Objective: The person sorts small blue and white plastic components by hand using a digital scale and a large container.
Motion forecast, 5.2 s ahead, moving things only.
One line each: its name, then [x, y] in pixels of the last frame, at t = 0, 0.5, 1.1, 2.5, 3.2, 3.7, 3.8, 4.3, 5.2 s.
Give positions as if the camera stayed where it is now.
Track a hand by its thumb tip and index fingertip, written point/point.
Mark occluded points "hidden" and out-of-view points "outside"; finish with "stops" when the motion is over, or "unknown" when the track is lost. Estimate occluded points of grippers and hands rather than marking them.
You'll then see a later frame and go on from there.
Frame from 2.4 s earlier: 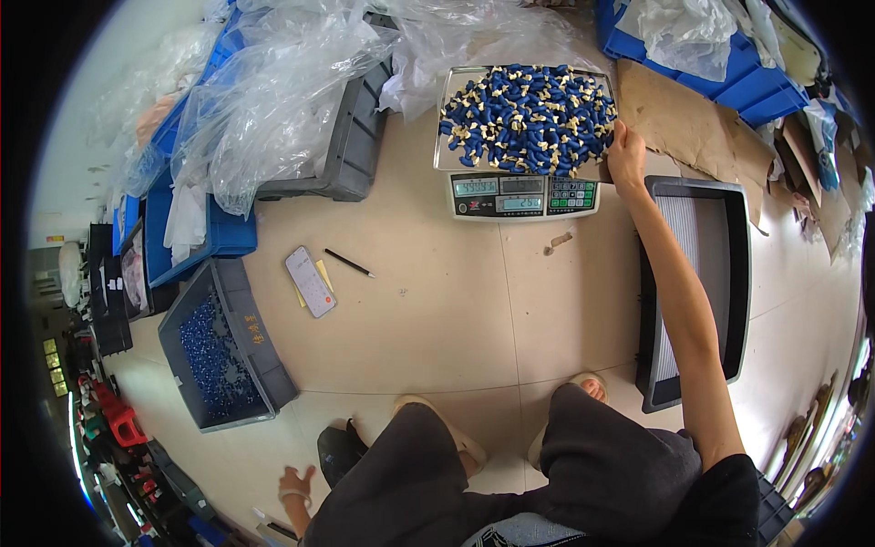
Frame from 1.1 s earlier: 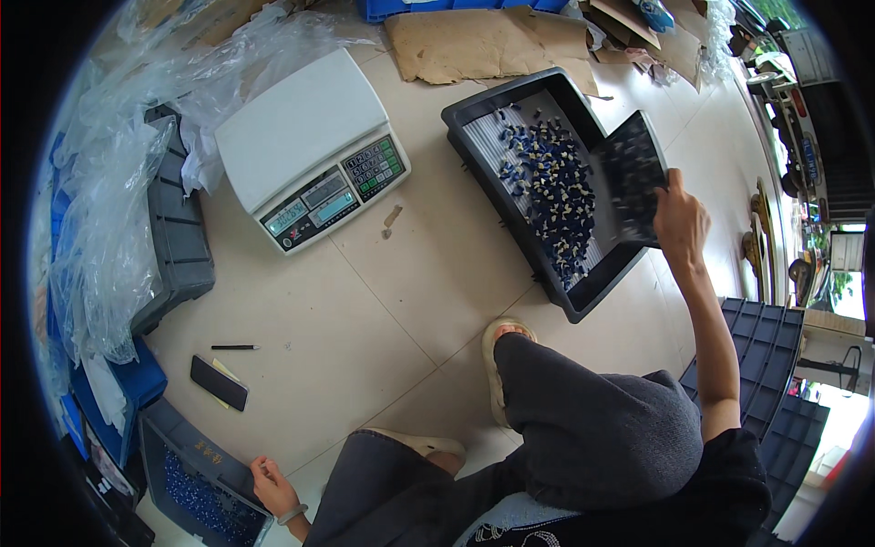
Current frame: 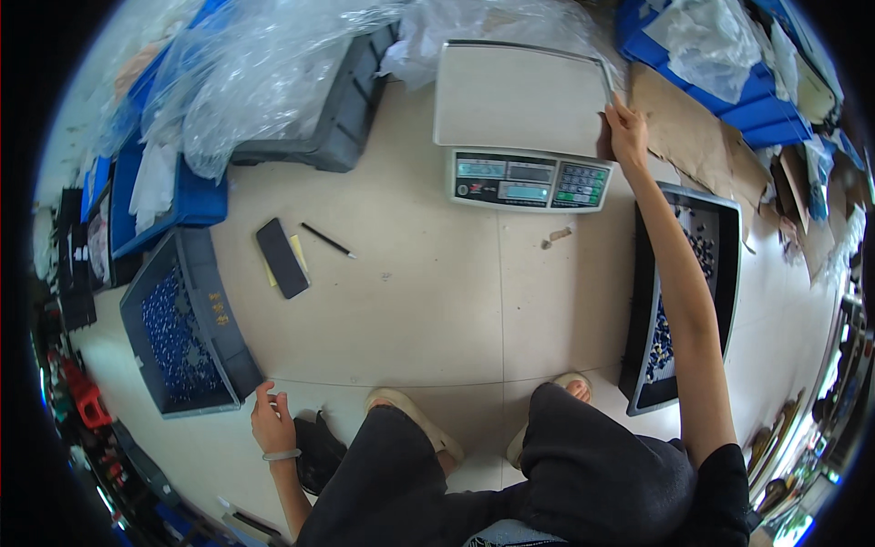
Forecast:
grey bin of blue parts: [185, 328] [185, 328] [185, 328] [185, 325] [213, 331] [221, 333] stops
left hand: [280, 395]/[273, 387] [395, 203]/[386, 175] [436, 115]/[428, 118] [196, 359]/[188, 365] [248, 366]/[249, 371] [259, 367]/[259, 371] stops
right hand: [607, 108]/[614, 94] [607, 198]/[616, 184] [591, 182]/[596, 177] [636, 175]/[627, 164] [605, 177]/[604, 167] [598, 181]/[608, 169] [596, 183]/[607, 169] [585, 188]/[606, 171] [598, 181]/[604, 172]

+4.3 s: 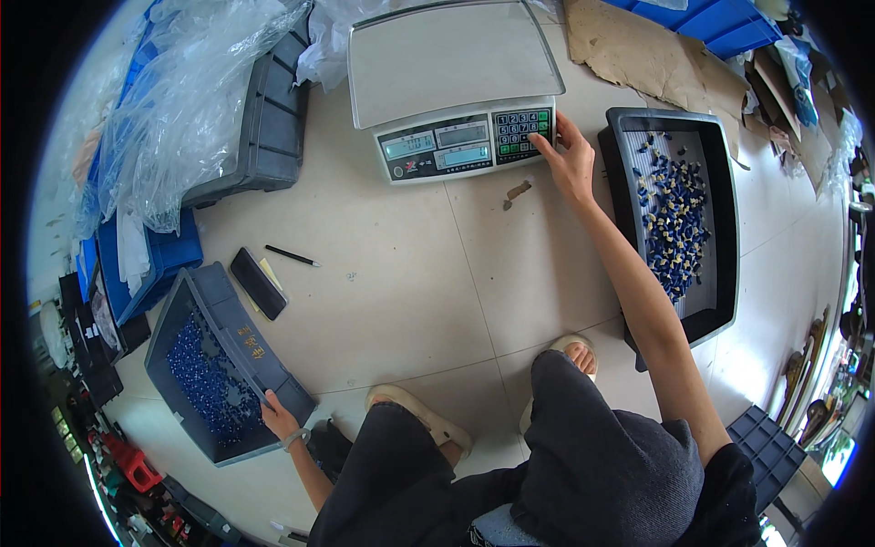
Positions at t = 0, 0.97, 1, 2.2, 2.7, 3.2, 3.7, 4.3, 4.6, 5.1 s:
handful of blue plastic parts: hidden hidden hidden hidden hidden [181, 302] [432, 121] [408, 143] [407, 140] [421, 122]
left hand: [267, 392]/[267, 394] [266, 392]/[264, 394] [266, 393]/[264, 394] [241, 363]/[229, 370] [253, 353]/[245, 354] [164, 265]/[175, 285] [381, 102]/[417, 107] [363, 122]/[388, 129] [364, 117]/[386, 127] [375, 106]/[405, 112]
right hand: [532, 136]/[552, 111] [544, 124]/[552, 113] [543, 124]/[551, 113] [595, 251]/[590, 241] [315, 368]/[310, 362] [339, 270]/[348, 276] [503, 70]/[447, 73] [494, 89]/[466, 84] [510, 37]/[478, 25] [468, 122]/[455, 108]

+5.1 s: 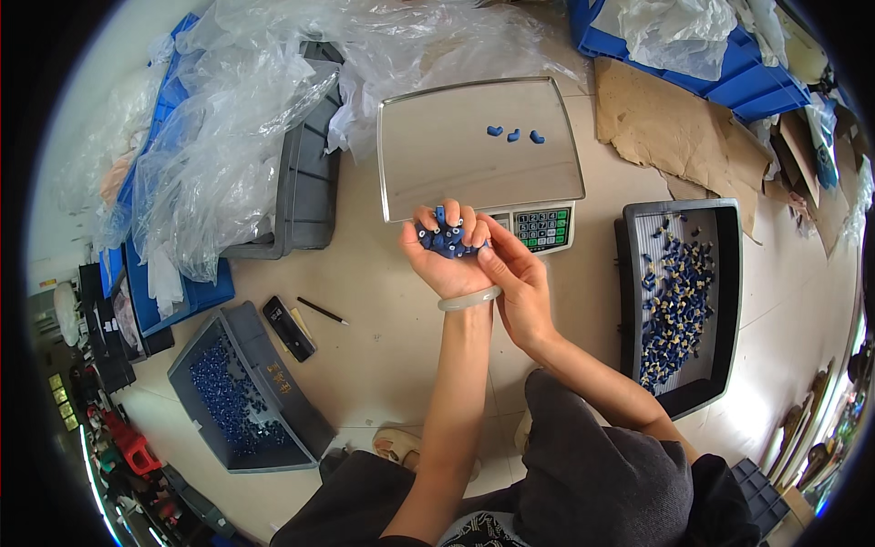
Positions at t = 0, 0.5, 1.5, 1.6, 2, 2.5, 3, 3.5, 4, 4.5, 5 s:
handful of blue plastic parts: [448, 238] [444, 232] [489, 234] [484, 231] [459, 231] [454, 267] [447, 274] [457, 262] [447, 263] [429, 261] [442, 249]
left hand: [407, 217]/[434, 227] [402, 213]/[424, 222] [468, 194]/[491, 210] [462, 194]/[485, 208] [434, 204]/[457, 210] [422, 249]/[431, 251] [417, 261]/[416, 257] [417, 248]/[440, 252] [411, 247]/[431, 254] [390, 249]/[406, 247] [403, 239]/[420, 229]
right hand: [490, 244]/[480, 218] [478, 240]/[485, 221] [521, 192]/[484, 194] [524, 191]/[488, 191] [533, 188]/[504, 186] [533, 199]/[510, 205] [568, 143]/[522, 126] [521, 228]/[477, 216] [487, 228]/[473, 214] [538, 157]/[495, 148] [454, 262]/[469, 204]

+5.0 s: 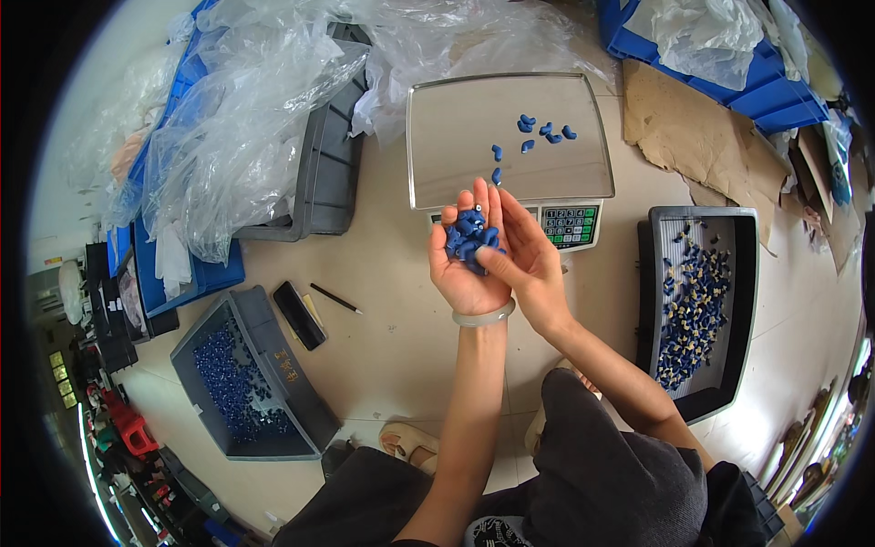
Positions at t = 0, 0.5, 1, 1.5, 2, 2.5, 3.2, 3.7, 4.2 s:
handful of blue plastic parts: [472, 239] [469, 239] [463, 241] [443, 238] [478, 236] [482, 240] [487, 237] [494, 239] [479, 246]
left hand: [431, 226]/[451, 217] [430, 228]/[450, 220] [426, 228]/[441, 221] [405, 225]/[419, 220] [443, 220]/[460, 176] [441, 222]/[462, 175] [456, 209]/[485, 168] [463, 211]/[493, 171] [452, 212]/[486, 171]
right hand: [483, 253]/[500, 195] [495, 237]/[492, 197] [505, 228]/[484, 204] [555, 154]/[514, 142] [500, 238]/[500, 182] [511, 238]/[501, 210] [518, 219]/[508, 189] [518, 218]/[508, 204] [524, 226]/[510, 194]

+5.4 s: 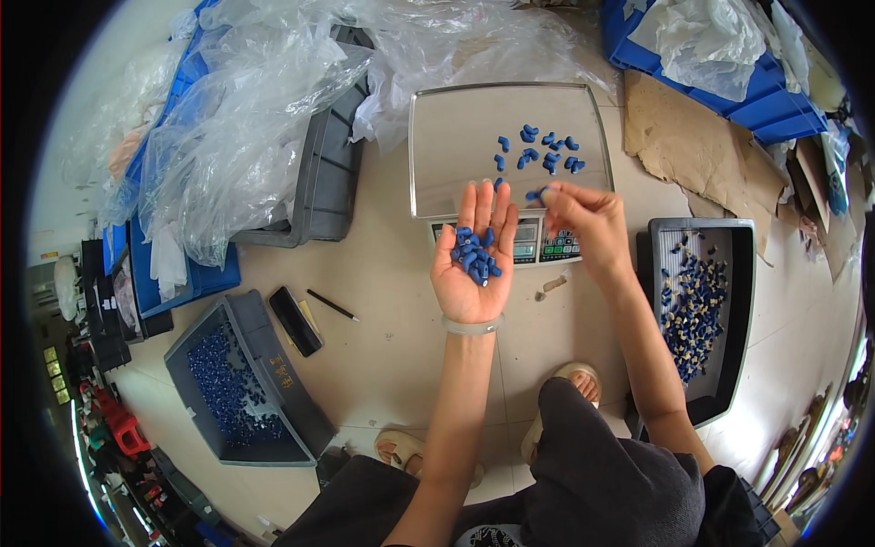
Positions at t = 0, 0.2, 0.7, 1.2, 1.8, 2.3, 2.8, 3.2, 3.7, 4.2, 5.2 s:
handful of blue plastic parts: [474, 254] [472, 254] [489, 251] [500, 258] [494, 256] [465, 244] [478, 252] [479, 256] [450, 276] [433, 289] [429, 287]
left hand: [445, 226]/[470, 187] [443, 224]/[471, 185] [460, 222]/[485, 185] [478, 220]/[509, 188] [468, 223]/[500, 186] [439, 211]/[471, 173] [453, 216]/[485, 180] [451, 223]/[485, 187] [442, 245]/[451, 255] [427, 258]/[434, 279] [422, 256]/[428, 279]
right hand: [545, 204]/[537, 195] [572, 172]/[560, 175] [556, 187]/[550, 180] [521, 237]/[501, 206] [531, 248]/[526, 229] [505, 191]/[507, 179] [507, 239]/[481, 221] [502, 246]/[499, 229] [589, 163]/[591, 147] [593, 282]/[597, 260] [565, 287]/[579, 250]

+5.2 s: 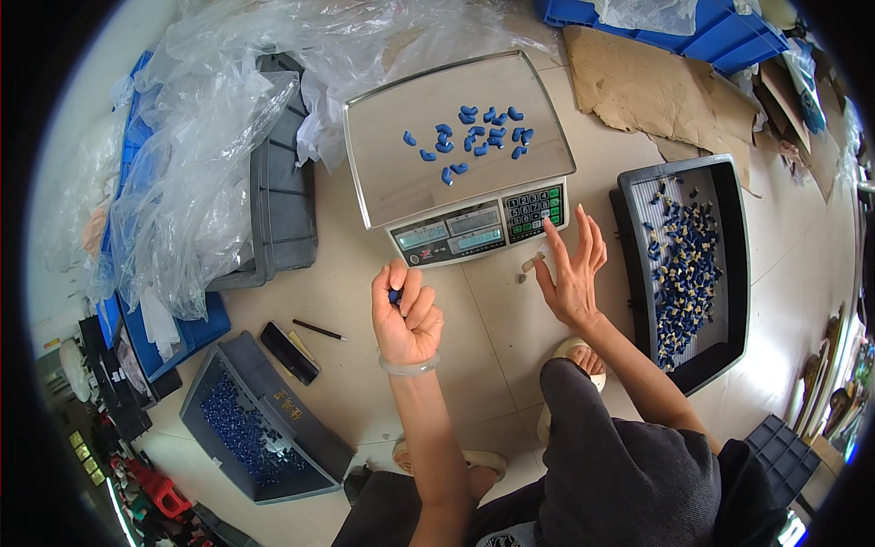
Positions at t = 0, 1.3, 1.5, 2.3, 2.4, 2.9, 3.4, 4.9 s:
handful of blue plastic parts: [396, 295] [399, 292] [398, 292] [395, 294] [397, 294] [466, 308] [483, 309] [467, 288]
right hand: [543, 264]/[548, 223] [525, 244]/[527, 204] [530, 254]/[535, 213] unknown

